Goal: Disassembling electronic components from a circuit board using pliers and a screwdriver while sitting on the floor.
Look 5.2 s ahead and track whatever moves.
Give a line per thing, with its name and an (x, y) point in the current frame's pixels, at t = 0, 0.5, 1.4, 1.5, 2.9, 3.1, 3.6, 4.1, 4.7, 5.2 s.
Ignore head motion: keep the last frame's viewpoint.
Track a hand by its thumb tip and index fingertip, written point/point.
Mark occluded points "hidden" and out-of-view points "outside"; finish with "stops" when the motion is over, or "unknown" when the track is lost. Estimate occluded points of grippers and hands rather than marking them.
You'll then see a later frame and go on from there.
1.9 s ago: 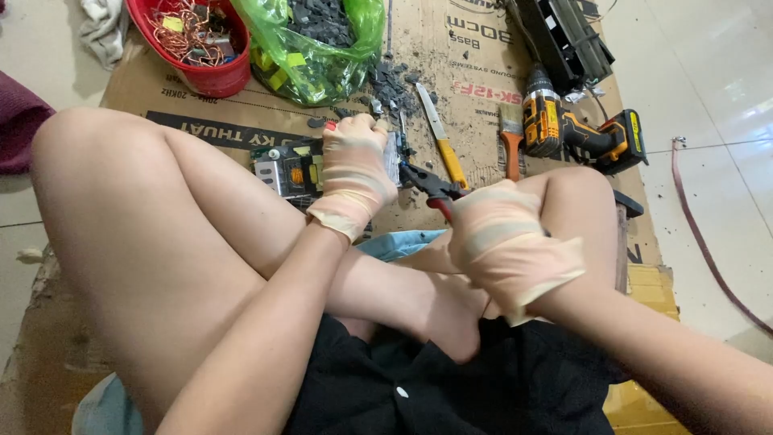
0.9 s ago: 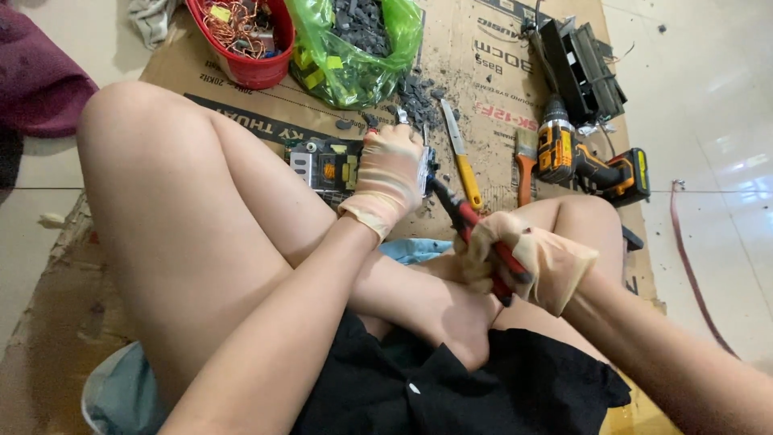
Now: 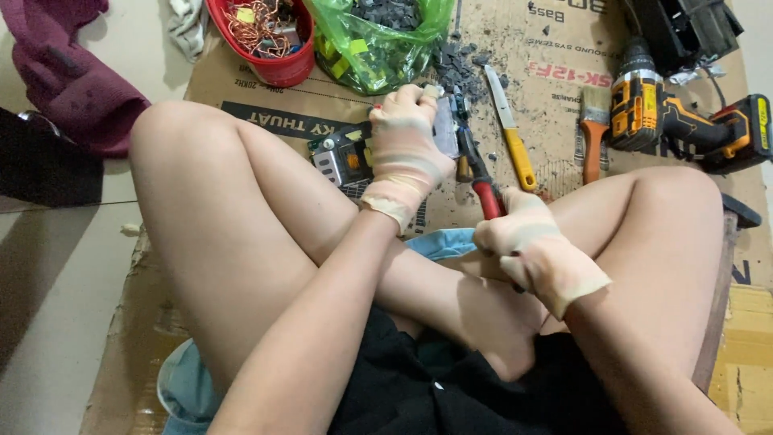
red and black pliers: (482, 184) (517, 132) (553, 145) (559, 126) (554, 131) (554, 131) (554, 131) (554, 131) (544, 129) (552, 167)
circuit board with metal heatsinks: (372, 150) (372, 165) (374, 151) (375, 152) (374, 155) (374, 157) (372, 156) (375, 156) stops
left hand: (440, 157)/(432, 92) (431, 215)/(442, 151) (439, 182)/(434, 115) (441, 184)/(435, 115) (438, 187)/(441, 119) (436, 188)/(440, 120) (436, 192)/(441, 122) (438, 190)/(442, 123) (436, 178)/(438, 132) (439, 182)/(438, 131)
right hand: (483, 243)/(487, 221) (539, 161)/(539, 132) (569, 190)/(568, 175) (568, 164)/(575, 149) (456, 163)/(458, 150) (462, 164)/(467, 152) (457, 174)/(460, 161) (486, 148)/(484, 135) (556, 171)/(561, 165) (558, 207)/(567, 198)

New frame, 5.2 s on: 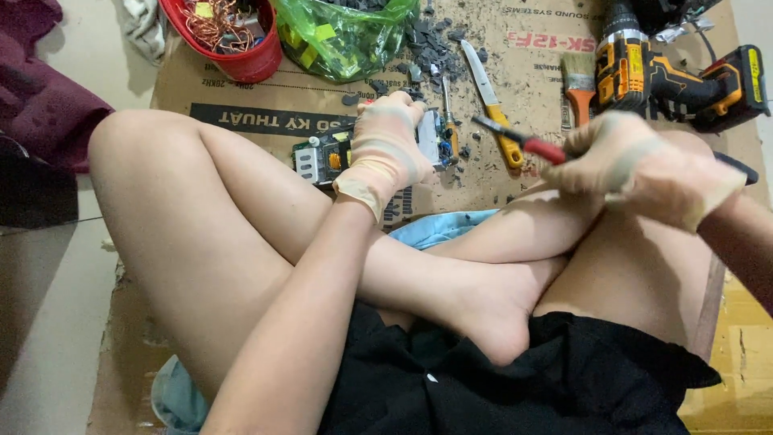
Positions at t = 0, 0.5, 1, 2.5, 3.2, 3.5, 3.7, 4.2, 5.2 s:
red and black pliers: (537, 146) (512, 160) (498, 153) (279, 69) (264, 57) (261, 64) (266, 63) (287, 63) (521, 95)
circuit board with metal heatsinks: (360, 151) (358, 155) (356, 156) (351, 160) (354, 158) (356, 161) (356, 163) (359, 169) (356, 153)
left hand: (424, 172)/(419, 118) (423, 176)/(418, 127) (418, 174)/(412, 131) (410, 151)/(393, 119) (409, 156)/(410, 132) (411, 157)/(410, 133) (411, 157)/(410, 135) (411, 160)/(409, 138) (429, 176)/(415, 109)
right hand: (548, 188)/(557, 177) (549, 196)/(560, 193) (547, 157)/(527, 104) (334, 111)/(336, 91) (321, 80)/(319, 68) (319, 91)/(324, 80) (325, 88)/(329, 77) (354, 86)/(339, 77) (544, 122)/(550, 121)

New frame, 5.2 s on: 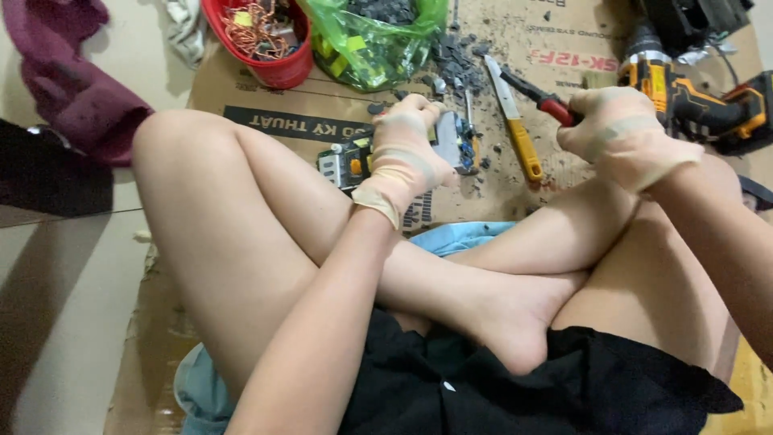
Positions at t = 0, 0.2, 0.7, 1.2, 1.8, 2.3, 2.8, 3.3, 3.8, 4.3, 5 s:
red and black pliers: (550, 105) (541, 105) (544, 117) (544, 117) (544, 117) (544, 117) (544, 117) (544, 117) (544, 117) (535, 125) (559, 139)
small yellow-handled screwdriver: (472, 130) (472, 130) (491, 124) (501, 201) (492, 205) (471, 202) (463, 189) (470, 201) (479, 192) (492, 160) (492, 160)
circuit board with metal heatsinks: (380, 155) (381, 160) (386, 168) (385, 184) (384, 186) (382, 188) (386, 191) (387, 193) (388, 194) (388, 190) (386, 167)
left hand: (452, 180)/(441, 113) (447, 188)/(444, 126) (447, 198)/(445, 135) (447, 208)/(441, 160) (453, 216)/(441, 165) (459, 210)/(440, 163) (443, 150)/(435, 160) (437, 199)/(443, 165) (440, 204)/(445, 166) (441, 195)/(443, 167) (454, 189)/(452, 127)
right hand: (568, 131)/(574, 129) (547, 113)/(569, 127) (488, 150)/(493, 153) (497, 205)/(487, 219) (487, 209)/(487, 225) (466, 197)/(462, 204) (466, 195)/(455, 199) (467, 214)/(465, 222) (475, 212)/(464, 227) (552, 168)/(581, 131) (585, 179)/(590, 138)

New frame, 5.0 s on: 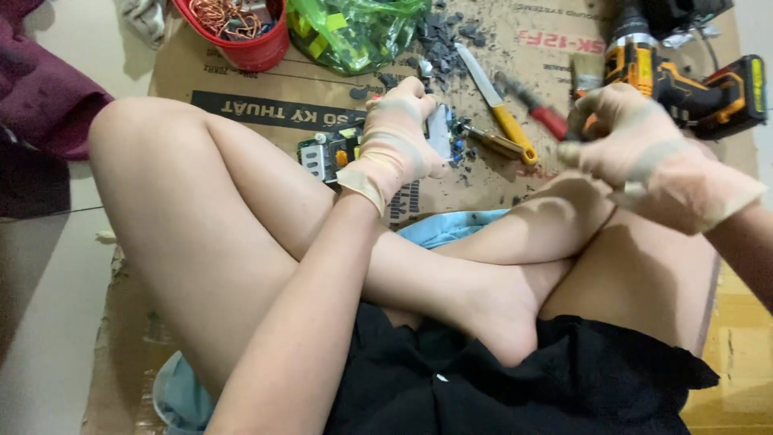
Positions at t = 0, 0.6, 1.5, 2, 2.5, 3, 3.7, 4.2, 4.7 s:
red and black pliers: (546, 116) (545, 152) (518, 168) (523, 164) (525, 156) (520, 174) (503, 173) (298, 30) (336, 24)
left hand: (437, 171)/(435, 107) (439, 172)/(438, 112) (442, 173)/(436, 113) (441, 172)/(436, 114) (436, 185)/(437, 134) (438, 184)/(436, 137) (429, 136)/(426, 99) (435, 153)/(439, 142) (432, 166)/(443, 128)
right hand: (569, 159)/(574, 117) (565, 204)/(563, 192) (557, 210)/(567, 195) (557, 209)/(561, 201) (577, 184)/(566, 165) (540, 192)/(566, 177) (531, 200)/(513, 194) (354, 72)/(342, 89) (395, 63)/(366, 46)

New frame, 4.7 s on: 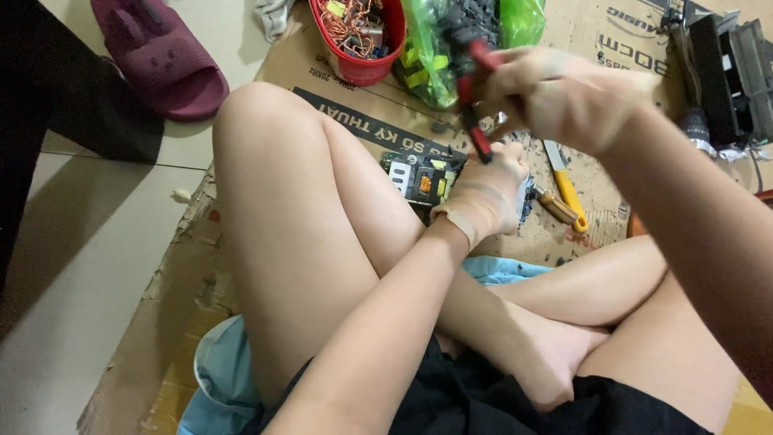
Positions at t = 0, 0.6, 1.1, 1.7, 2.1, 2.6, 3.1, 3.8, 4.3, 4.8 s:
red and black pliers: (475, 70) (587, 148) (583, 178) stops
small yellow-handled screwdriver: (543, 198) (543, 198) (582, 209) (551, 247) (557, 239) (552, 238) (542, 249) (538, 249) (542, 236) (541, 225)
circuit board with metal heatsinks: (449, 182) (434, 196) (434, 195) (429, 199) (428, 201) (427, 200) (427, 204) (424, 207) stops
left hand: (498, 208)/(516, 175) (492, 214)/(494, 196) (489, 229)/(496, 189) (487, 232)/(494, 190) (486, 235)/(491, 194) (485, 233)/(490, 193) (484, 237)/(487, 197) (481, 238)/(484, 201) stops
right hand: (503, 112)/(477, 91) (586, 163)/(577, 156) (575, 232)/(570, 225) (546, 260)/(538, 280) (544, 255)/(538, 265) (542, 250)/(535, 263) (538, 253)/(531, 265) (535, 256)/(530, 266) (540, 251)/(536, 256) (539, 235)/(551, 234)

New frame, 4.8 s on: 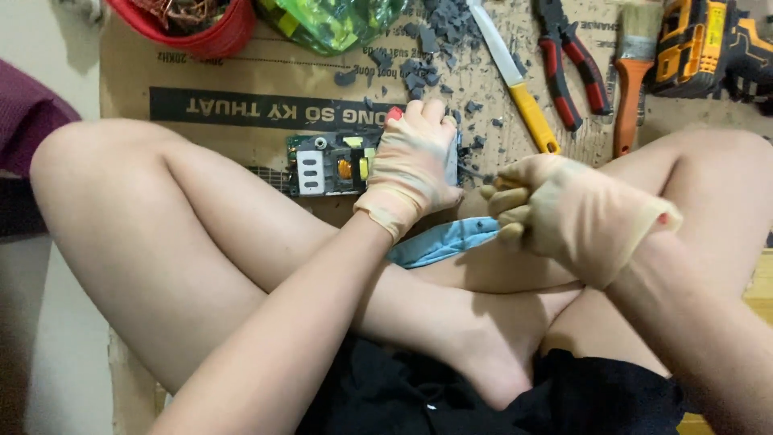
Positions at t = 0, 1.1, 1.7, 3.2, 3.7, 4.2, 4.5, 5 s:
small yellow-handled screwdriver: (496, 181) (497, 193) (496, 194) (469, 198) (482, 203) (472, 190) (498, 160) (512, 175)
left hand: (452, 180)/(444, 136) (451, 185)/(445, 138) (449, 183)/(444, 139) (457, 186)/(448, 131) (460, 190)/(450, 134) (464, 184)/(454, 121) (466, 193)/(456, 126) (461, 203)/(453, 130)
right hand: (516, 169)/(525, 174) (505, 190)/(510, 219) (496, 193)/(509, 221) (473, 195)/(463, 232) (477, 211)/(464, 228) (476, 191)/(469, 217) (496, 175)/(483, 204) (530, 181)/(525, 188)

